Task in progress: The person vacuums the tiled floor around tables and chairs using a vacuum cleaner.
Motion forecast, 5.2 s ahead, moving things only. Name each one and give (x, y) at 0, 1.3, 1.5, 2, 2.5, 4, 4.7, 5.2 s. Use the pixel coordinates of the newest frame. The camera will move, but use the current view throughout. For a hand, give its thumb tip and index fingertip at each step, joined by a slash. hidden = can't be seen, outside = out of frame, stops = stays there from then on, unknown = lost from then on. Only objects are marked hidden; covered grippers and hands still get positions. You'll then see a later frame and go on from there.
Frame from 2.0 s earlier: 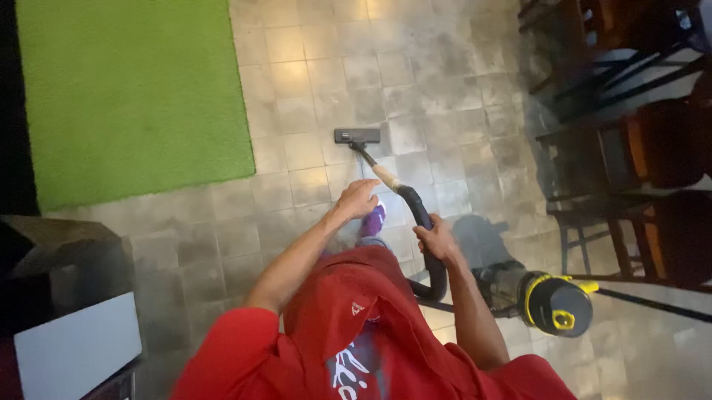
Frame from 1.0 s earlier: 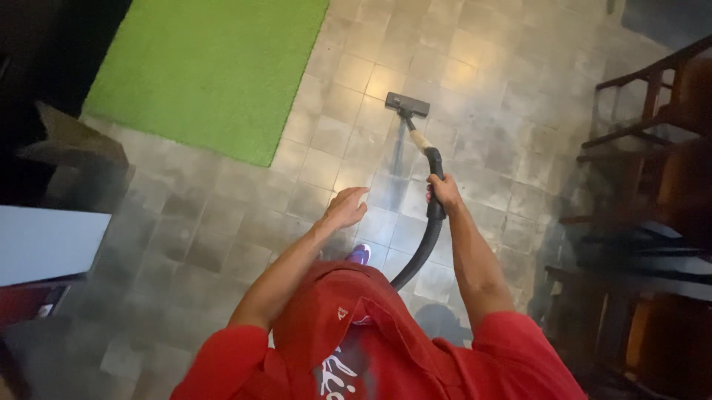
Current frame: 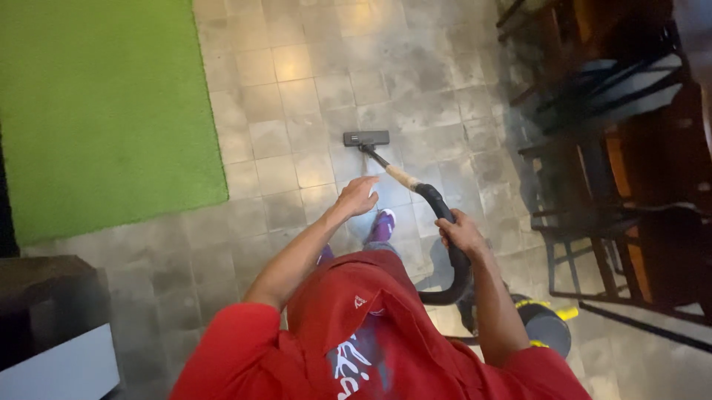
vacuum cleaner wand with black hose and floor nozzle: (409, 182) (467, 119) (483, 155) (509, 174) (522, 101) (595, 151) (625, 72) (626, 84)
left hand: (376, 193)/(377, 180) (438, 168)/(432, 154) (452, 187)/(449, 172) (483, 192)/(478, 179) (509, 148)/(504, 135) (552, 170)/(548, 156) (609, 127)/(598, 115) (625, 133)/(616, 121)
right hand: (437, 222)/(441, 224) (490, 145)/(493, 148) (510, 184)/(512, 186) (537, 209)/(539, 209) (548, 128)/(548, 128) (622, 186)/(623, 187) (656, 91)/(654, 92) (654, 108)/(649, 110)

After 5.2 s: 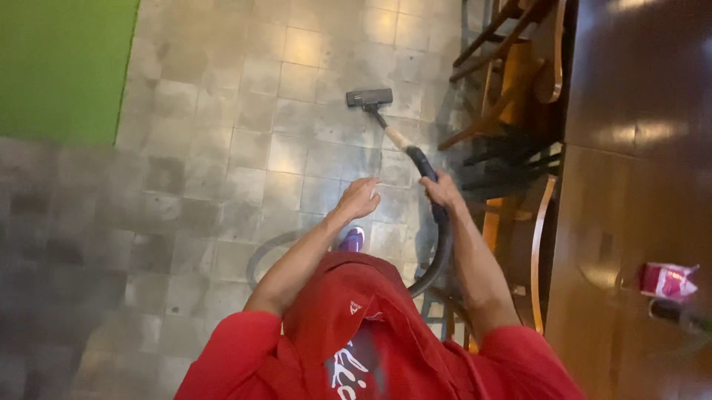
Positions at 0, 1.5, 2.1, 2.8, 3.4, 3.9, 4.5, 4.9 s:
vacuum cleaner wand with black hose and floor nozzle: (404, 144) (471, 145) (458, 141) (419, 249) (404, 205) (407, 135) (398, 100) (369, 111)
left hand: (376, 195)/(378, 180) (435, 199)/(434, 184) (425, 207)/(421, 190) (398, 259)/(402, 242) (363, 244)/(364, 225) (353, 198)/(347, 182) (334, 181)/(328, 166) (311, 158)/(308, 142)
right hand: (422, 180)/(426, 181) (493, 181)/(493, 182) (473, 181)/(480, 170) (434, 298)/(436, 287) (419, 244)/(422, 240) (419, 165)/(422, 164) (407, 129)/(409, 131) (381, 145)/(385, 144)

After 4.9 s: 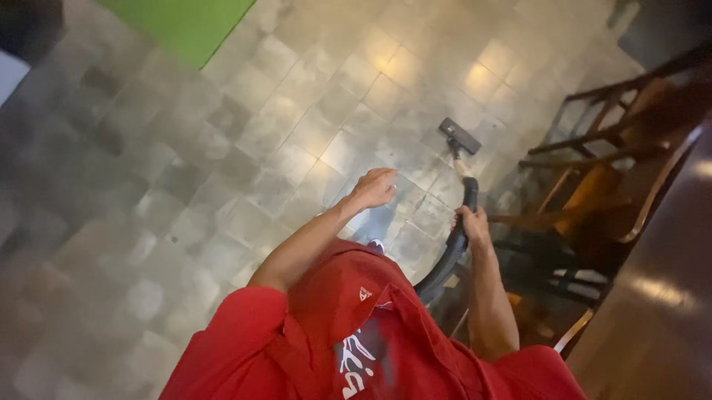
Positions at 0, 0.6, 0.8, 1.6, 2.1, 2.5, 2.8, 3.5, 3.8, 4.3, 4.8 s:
vacuum cleaner wand with black hose and floor nozzle: (464, 173) (415, 174) (420, 154) (454, 71) (457, 66) (438, 100) (435, 110) (501, 37) (523, 8) (529, 14) (523, 64)
left hand: (392, 189)/(396, 172) (387, 175)/(397, 164) (379, 161)/(387, 149) (367, 109)/(367, 95) (367, 97)/(368, 83) (379, 103)/(387, 91) (392, 109)/(401, 99) (440, 51)/(446, 40) (458, 38)/(459, 29) (465, 43)/(468, 34) (469, 76)/(476, 71)
right hand: (458, 209)/(462, 208) (406, 223)/(412, 221) (413, 197)/(418, 197) (452, 104)/(455, 105) (455, 98)/(455, 101) (437, 143)/(439, 144) (429, 152)/(433, 156) (497, 76)/(500, 80) (518, 45)/(518, 49) (526, 52)/(526, 56) (517, 104)/(519, 109)

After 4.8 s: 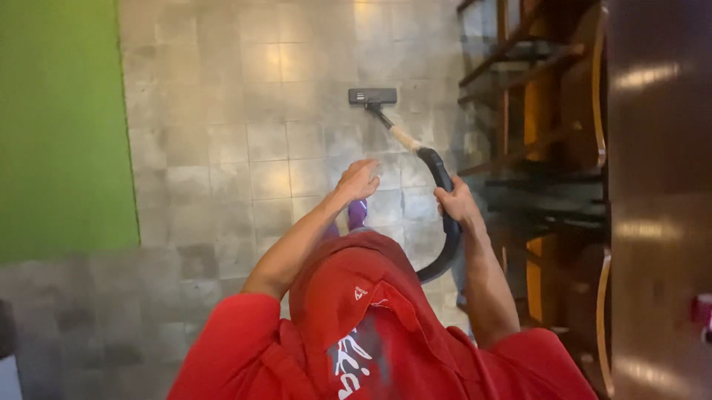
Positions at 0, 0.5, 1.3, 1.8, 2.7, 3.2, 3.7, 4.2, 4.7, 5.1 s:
vacuum cleaner wand with black hose and floor nozzle: (415, 146) (446, 142) (479, 36) (524, 82) (502, 33) (474, 64) (474, 65) (455, 100) (418, 159) (421, 158)
left hand: (376, 179)/(377, 163) (404, 176)/(409, 160) (451, 115)/(447, 100) (496, 107)/(498, 93) (469, 63)/(479, 54) (461, 63)/(470, 58) (460, 78)/(473, 73) (447, 113)/(460, 108) (420, 162)/(433, 161) (417, 169)/(432, 170)
right hand: (437, 190)/(441, 188) (463, 189)/(468, 183) (491, 74)/(496, 73) (546, 128)/(545, 123) (493, 77)/(498, 78) (465, 116)/(467, 121) (456, 106)/(460, 112) (434, 141)/(440, 147) (384, 200)/(392, 207) (383, 190)/(390, 199)

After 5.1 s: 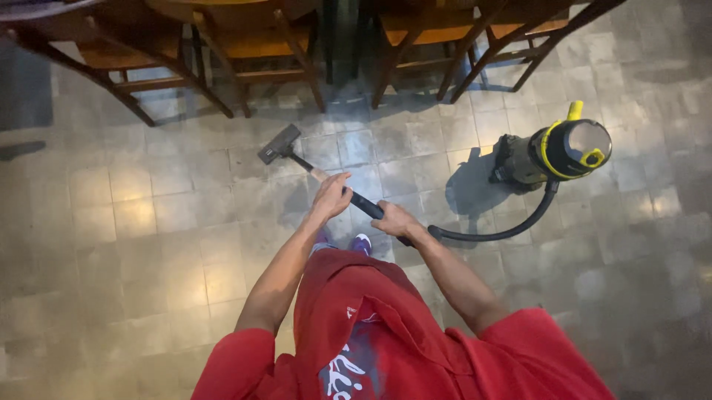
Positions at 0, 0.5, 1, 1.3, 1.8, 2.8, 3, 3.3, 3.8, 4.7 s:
vacuum cleaner wand with black hose and floor nozzle: (338, 187) (320, 166) (347, 170) (340, 162) (335, 168) (328, 151) (336, 159) (329, 157) (324, 157) (245, 133)
left hand: (349, 189)/(348, 174) (335, 172)/(337, 155) (355, 169)/(361, 156) (349, 168)/(355, 155) (348, 169)/(351, 155) (330, 153)/(325, 142) (331, 155)/(325, 145) (332, 159)/(326, 149) (328, 170)/(318, 160) (268, 148)/(255, 140)
right hand: (374, 223)/(380, 213) (347, 200)/(353, 191) (381, 221)/(386, 212) (364, 207)/(372, 198) (363, 216)/(371, 209) (371, 181)/(374, 175) (386, 183)/(388, 176) (377, 176)/(378, 171) (373, 174)/(373, 168) (291, 148)/(296, 143)

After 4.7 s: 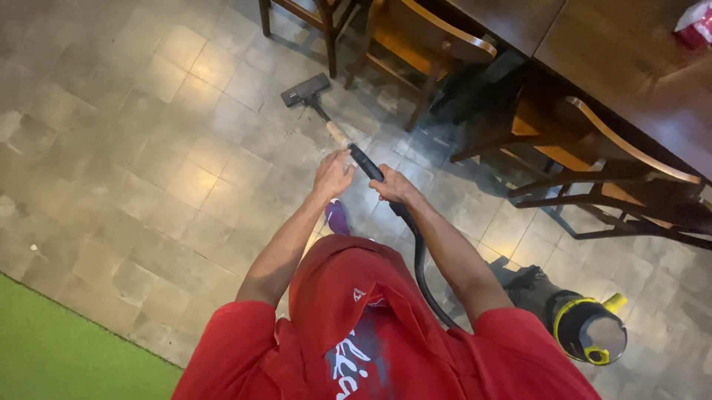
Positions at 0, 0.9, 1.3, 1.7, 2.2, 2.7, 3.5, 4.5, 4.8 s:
vacuum cleaner wand with black hose and floor nozzle: (345, 141) (306, 109) (299, 107) (275, 108) (225, 54) (178, 19) (222, 180) (91, 202) (92, 224)
left hand: (353, 167)/(347, 151) (321, 147)/(313, 127) (304, 138)/(296, 121) (287, 134)/(280, 122) (245, 100)/(232, 93) (211, 86)/(197, 80) (234, 200)/(222, 194) (156, 281)/(141, 284) (158, 299)/(143, 302)
right hand: (372, 183)/(377, 180) (337, 148)/(345, 145) (332, 143)/(340, 139) (315, 139)/(321, 129) (270, 75)/(275, 68) (217, 36)/(223, 29) (270, 191)/(271, 180) (130, 199)/(131, 190) (129, 221)/(130, 210)

